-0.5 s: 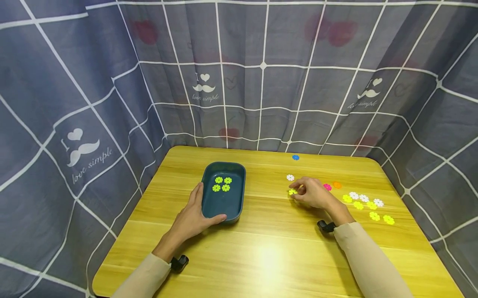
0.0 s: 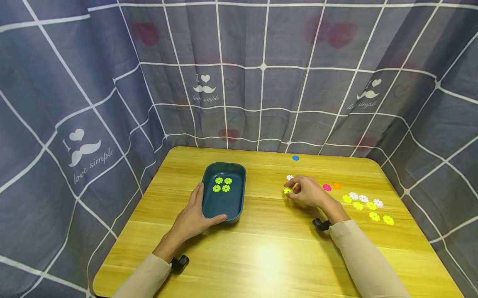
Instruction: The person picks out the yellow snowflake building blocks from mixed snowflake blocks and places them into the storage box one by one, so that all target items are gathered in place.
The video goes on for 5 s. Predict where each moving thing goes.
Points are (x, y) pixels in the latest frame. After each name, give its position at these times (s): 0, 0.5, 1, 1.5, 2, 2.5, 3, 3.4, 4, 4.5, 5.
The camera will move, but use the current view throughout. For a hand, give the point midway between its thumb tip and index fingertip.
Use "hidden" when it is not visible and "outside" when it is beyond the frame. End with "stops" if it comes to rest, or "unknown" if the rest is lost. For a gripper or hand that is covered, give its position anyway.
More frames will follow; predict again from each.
yellow snowflake block: (288, 190) (284, 188) (282, 187) (278, 187) (273, 187) (267, 185) (261, 184) (257, 184) (250, 185) (244, 185) (239, 186)
right hand: (285, 193) (282, 191) (279, 190) (276, 190) (270, 189) (264, 188) (258, 187) (253, 188) (246, 188) (240, 188) (234, 188)

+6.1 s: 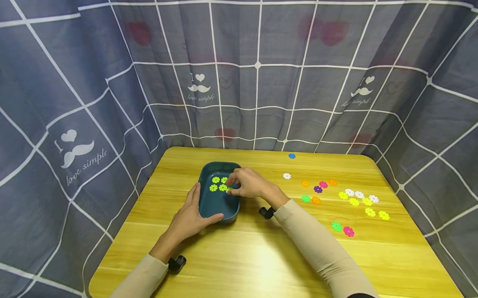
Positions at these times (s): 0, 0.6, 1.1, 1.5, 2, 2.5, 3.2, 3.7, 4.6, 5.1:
right hand: (224, 191) (225, 192) (228, 191) (235, 190) (250, 190) (271, 190) (301, 195) (321, 198) (360, 206) (365, 213)

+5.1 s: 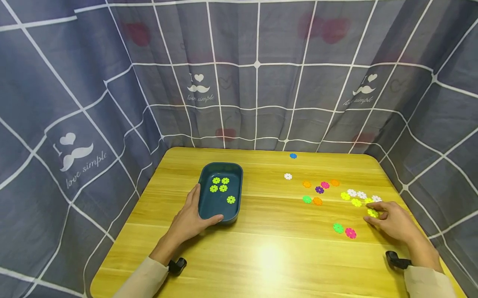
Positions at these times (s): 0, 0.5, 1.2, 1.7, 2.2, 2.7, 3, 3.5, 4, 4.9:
yellow snowflake block: (372, 213) (369, 213) (369, 213) (369, 214) (369, 213) (369, 210) (365, 208) (358, 206) (349, 204) (328, 201)
right hand: (368, 214) (368, 215) (368, 216) (368, 218) (369, 216) (368, 212) (364, 211) (356, 209) (348, 208) (330, 206)

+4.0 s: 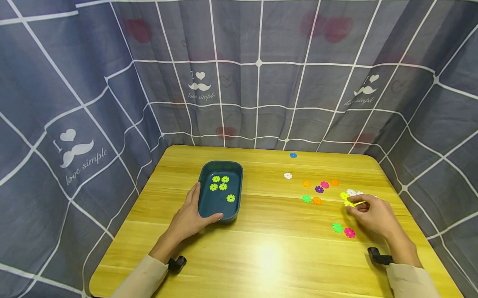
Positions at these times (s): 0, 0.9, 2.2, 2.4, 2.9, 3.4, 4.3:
yellow snowflake block: (349, 204) (328, 201) (299, 196) (294, 196) (283, 193) (269, 191) (249, 188)
right hand: (348, 208) (330, 206) (301, 201) (296, 201) (284, 198) (269, 196) (247, 193)

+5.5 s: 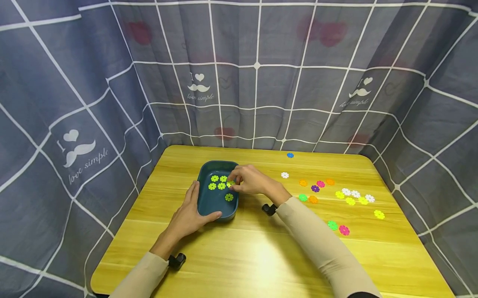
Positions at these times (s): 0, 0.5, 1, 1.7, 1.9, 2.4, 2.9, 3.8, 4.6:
yellow snowflake block: (230, 184) (222, 184) (218, 185) (220, 196) stops
right hand: (227, 186) (218, 186) (214, 188) (215, 189) (216, 189) (221, 189) (230, 188) (250, 192) (276, 197)

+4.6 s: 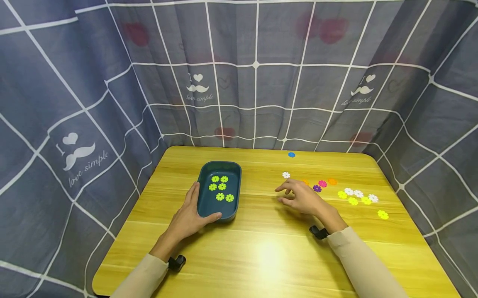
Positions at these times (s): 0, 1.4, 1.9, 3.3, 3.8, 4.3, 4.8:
right hand: (277, 198) (326, 195) (339, 198) stops

